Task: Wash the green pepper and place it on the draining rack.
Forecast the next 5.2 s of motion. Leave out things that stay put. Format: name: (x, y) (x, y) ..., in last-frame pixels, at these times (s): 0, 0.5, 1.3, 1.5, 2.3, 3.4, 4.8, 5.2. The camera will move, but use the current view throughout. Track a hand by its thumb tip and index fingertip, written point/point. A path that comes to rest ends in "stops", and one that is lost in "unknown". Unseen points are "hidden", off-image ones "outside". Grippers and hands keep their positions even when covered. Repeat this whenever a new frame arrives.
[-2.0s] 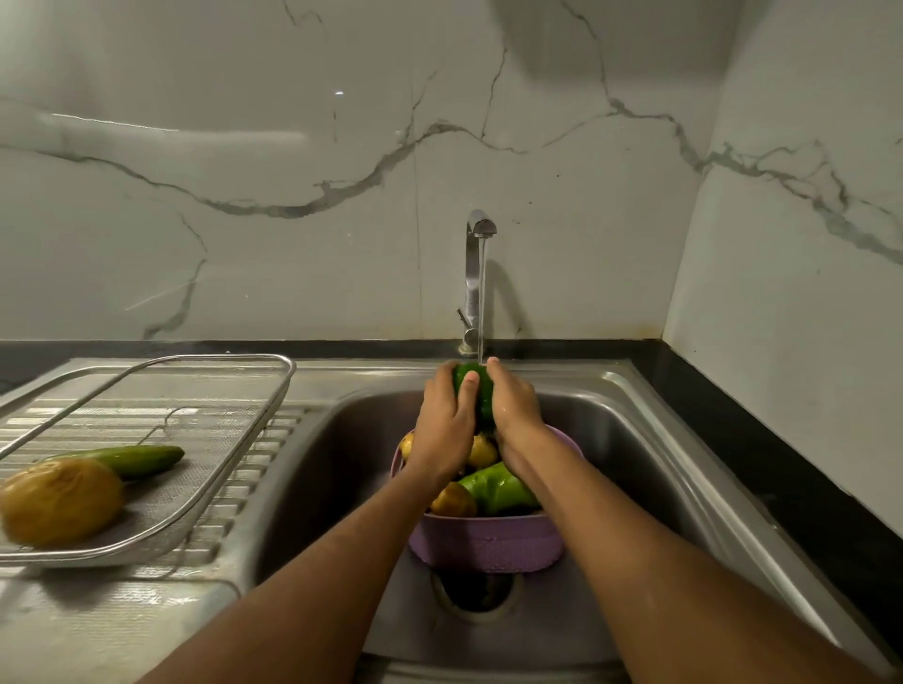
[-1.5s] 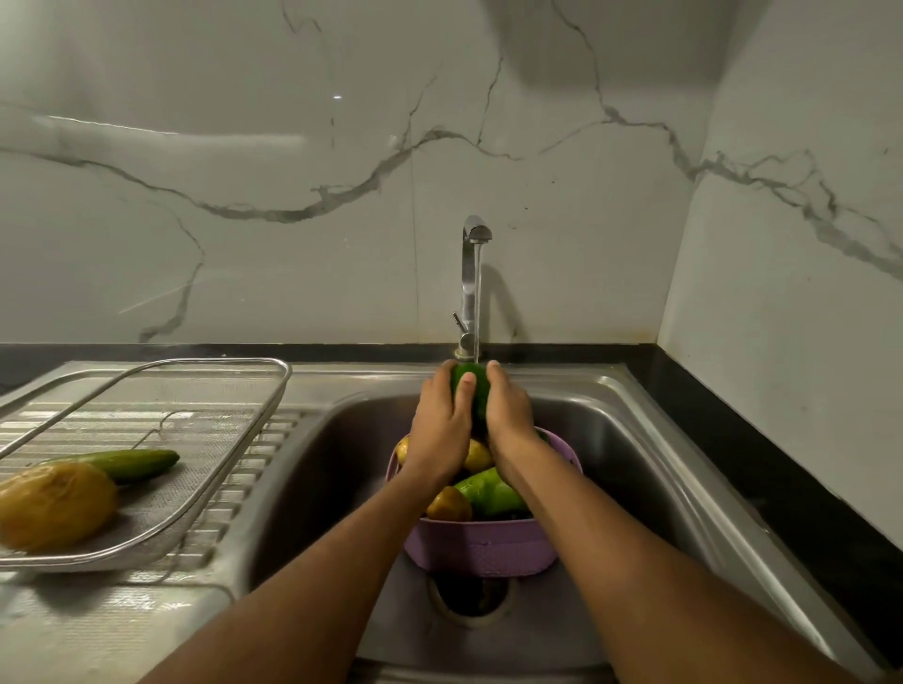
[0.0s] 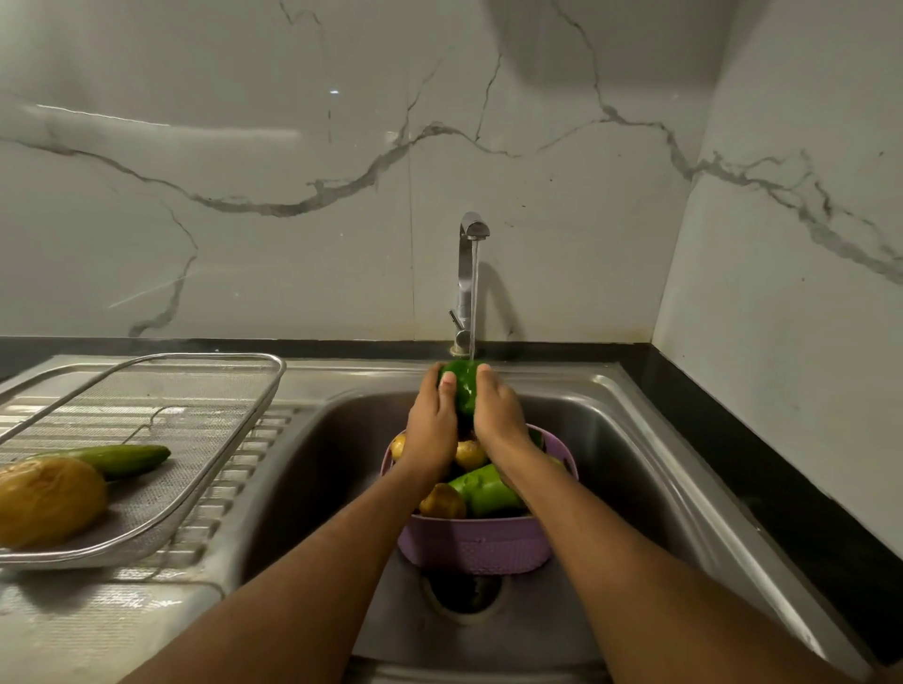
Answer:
left hand: (447, 375)/(458, 368) (451, 366)/(459, 355) (428, 379)/(462, 394) (429, 386)/(460, 400) (432, 384)/(457, 396) (429, 380)/(430, 392) (450, 356)/(473, 375) (472, 367)/(491, 376)
right hand: (485, 363)/(462, 380) (492, 353)/(471, 365) (445, 363)/(466, 345) (444, 371)/(474, 352) (458, 371)/(473, 373) (466, 370)/(471, 373) (473, 354)/(462, 393) (491, 361)/(475, 396)

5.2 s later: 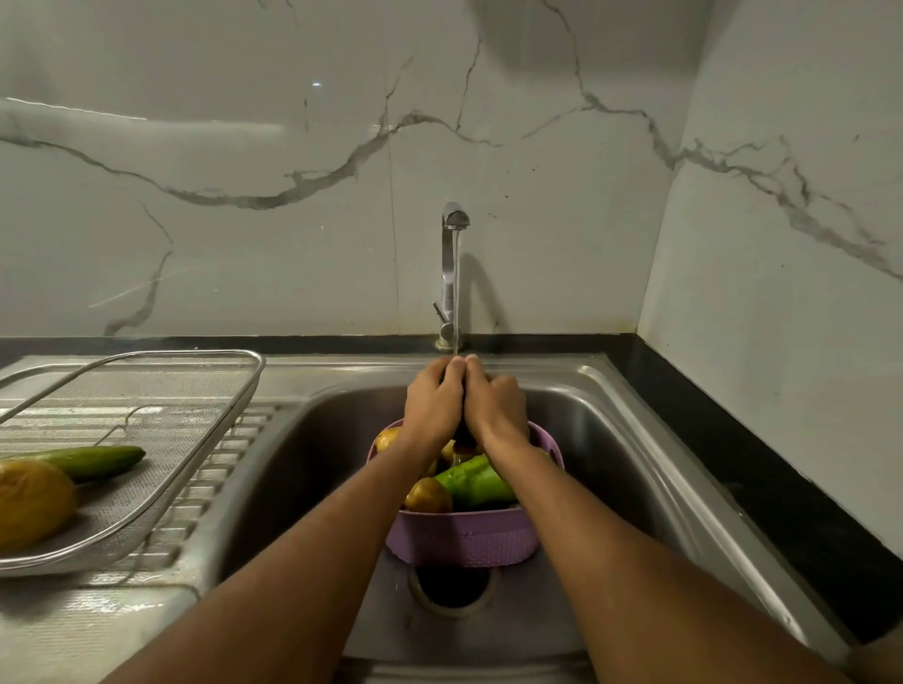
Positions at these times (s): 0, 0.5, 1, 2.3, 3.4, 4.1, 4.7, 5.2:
green bell pepper: (454, 386) (458, 387) hidden (434, 391) (455, 399) stops
left hand: (457, 360)/(476, 369) (436, 357)/(464, 371) (450, 365)/(470, 359) (412, 349)/(447, 381) (434, 367)/(447, 377) (428, 364)/(446, 376) (414, 363)/(445, 392) (426, 361)/(441, 387)
right hand: (476, 354)/(461, 389) (458, 350)/(459, 380) (456, 360)/(438, 388) (435, 361)/(443, 352) (445, 381)/(446, 384) (442, 378)/(446, 375) (442, 355)/(442, 365) (448, 369)/(470, 388)

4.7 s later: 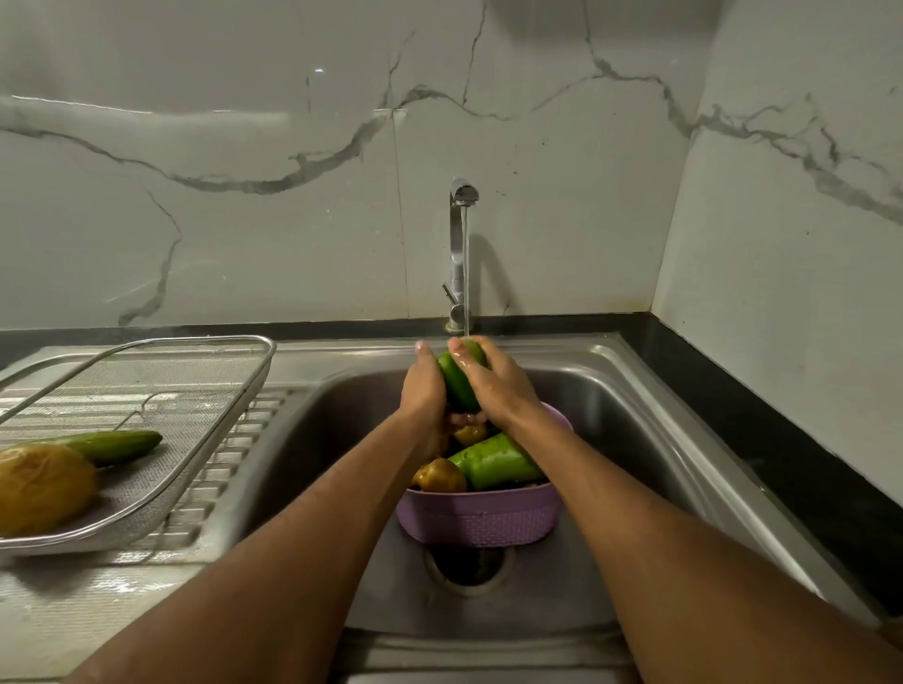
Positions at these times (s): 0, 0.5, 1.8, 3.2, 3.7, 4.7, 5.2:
left hand: (424, 344)/(456, 373) (437, 342)/(452, 368) (438, 350)/(449, 379) (455, 340)/(456, 349) (459, 352)/(466, 356) (473, 340)/(465, 329) (476, 341)/(470, 329)
right hand: (453, 334)/(453, 345) (459, 350)/(482, 369) (458, 361)/(469, 367) (473, 345)/(461, 393) (483, 345)/(464, 360) (469, 356)/(449, 367) (471, 356)/(452, 366)

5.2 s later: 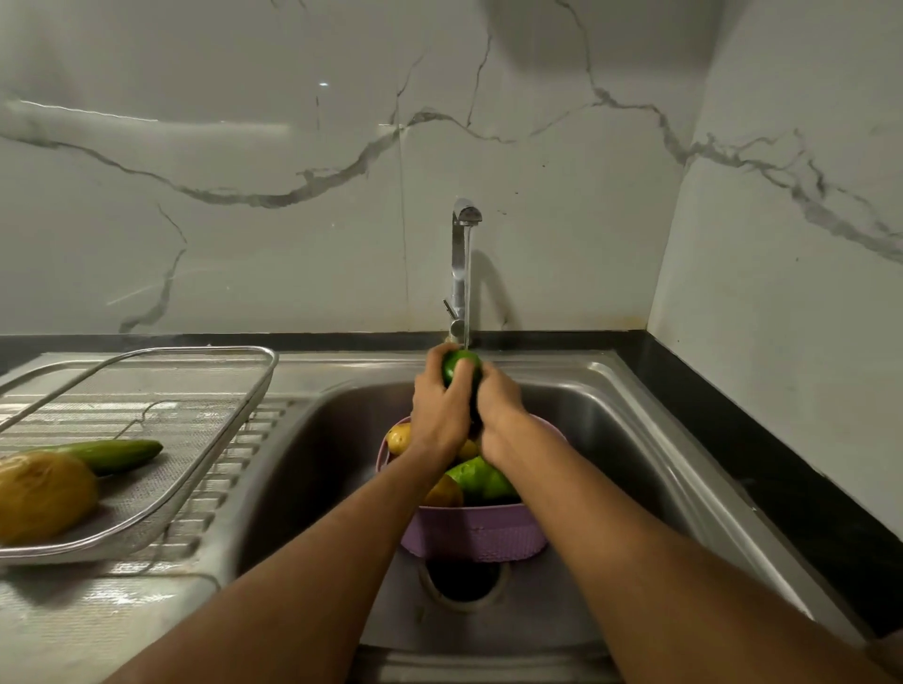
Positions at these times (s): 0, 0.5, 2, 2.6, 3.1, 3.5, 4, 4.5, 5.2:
green bell pepper: (463, 375) (472, 383) (462, 379) (460, 375) (450, 391) (457, 382) (454, 388) (469, 370) (449, 390)
left hand: (475, 358)/(468, 345) (459, 362)/(461, 343) (450, 342)/(463, 361) (478, 354)/(471, 349) (439, 361)/(461, 394) (452, 354)/(459, 366) (448, 348)/(466, 380) (489, 356)/(474, 377) (444, 351)/(453, 378)
right hand: (469, 372)/(450, 381) (460, 365)/(451, 389) (468, 341)/(465, 367) (490, 340)/(469, 364) (457, 350)/(451, 363) (482, 358)/(460, 380) (465, 342)/(464, 386) (511, 356)/(485, 377) (457, 352)/(463, 387)

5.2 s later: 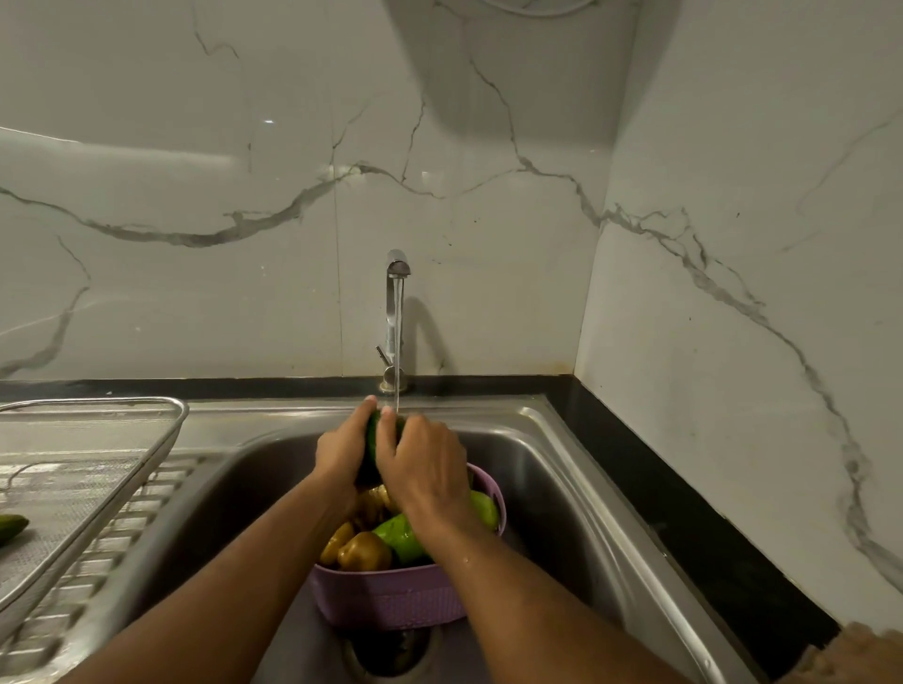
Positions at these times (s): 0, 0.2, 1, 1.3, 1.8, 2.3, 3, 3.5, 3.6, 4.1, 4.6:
green bell pepper: (378, 443) (380, 442) (386, 440) (367, 426) (409, 473) (398, 420) (413, 478) (381, 445) (353, 441) outside outside
left hand: (375, 402)/(385, 429) (348, 394)/(390, 434) (391, 411)/(396, 411) (382, 409)/(371, 410) (414, 420)/(398, 452) (393, 401)/(396, 414) (410, 429)/(405, 453) (402, 457)/(378, 430) (373, 456)/(348, 420) (5, 480)/outside (21, 460)/outside
right hand: (386, 404)/(393, 439) (366, 418)/(368, 426) (407, 413)/(380, 429) (405, 398)/(388, 441) (434, 427)/(421, 475) (431, 388)/(406, 428) (431, 432)/(423, 479) (404, 413)/(397, 451) (393, 410)/(377, 452) (400, 432)/(388, 475) (403, 438)/(392, 475)

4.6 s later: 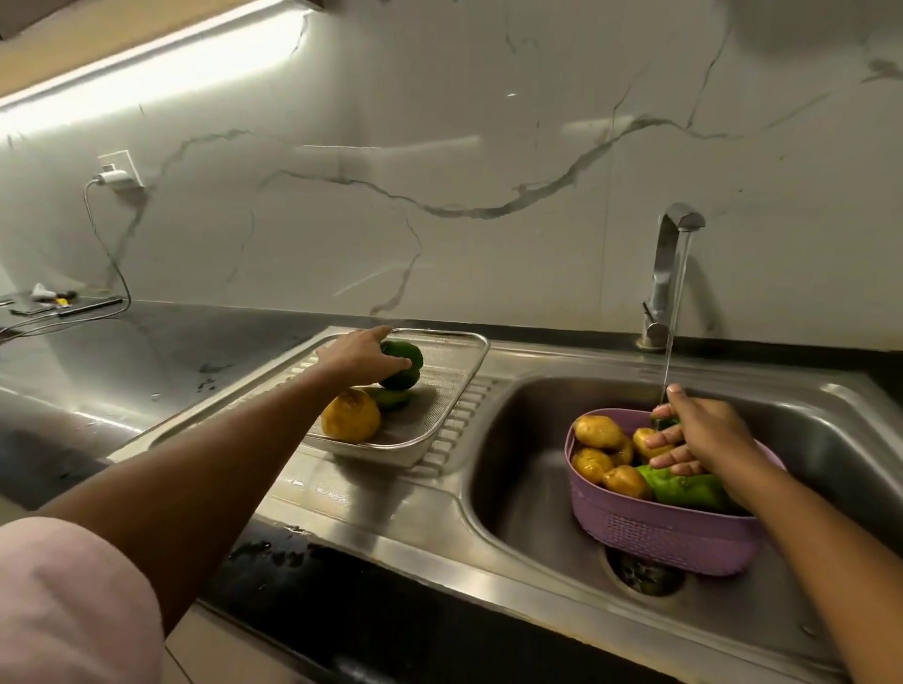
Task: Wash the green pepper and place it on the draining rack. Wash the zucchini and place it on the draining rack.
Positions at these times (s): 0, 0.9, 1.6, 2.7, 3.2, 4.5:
green bell pepper: (399, 364) (398, 365) (427, 380) stops
long light-green zucchini: (686, 488) (686, 488) (686, 488) (681, 424) (709, 412) (701, 399)
left hand: (410, 362)/(393, 328) (407, 363)/(395, 331) (575, 376)/(585, 334) (682, 451)/(660, 402) (702, 409)/(688, 390) (680, 318)/(672, 321)
right hand: (675, 390)/(657, 423) (669, 395)/(656, 421) (693, 452)/(705, 460) (678, 425)/(674, 363) (754, 360)/(706, 392) (719, 356)/(693, 404)

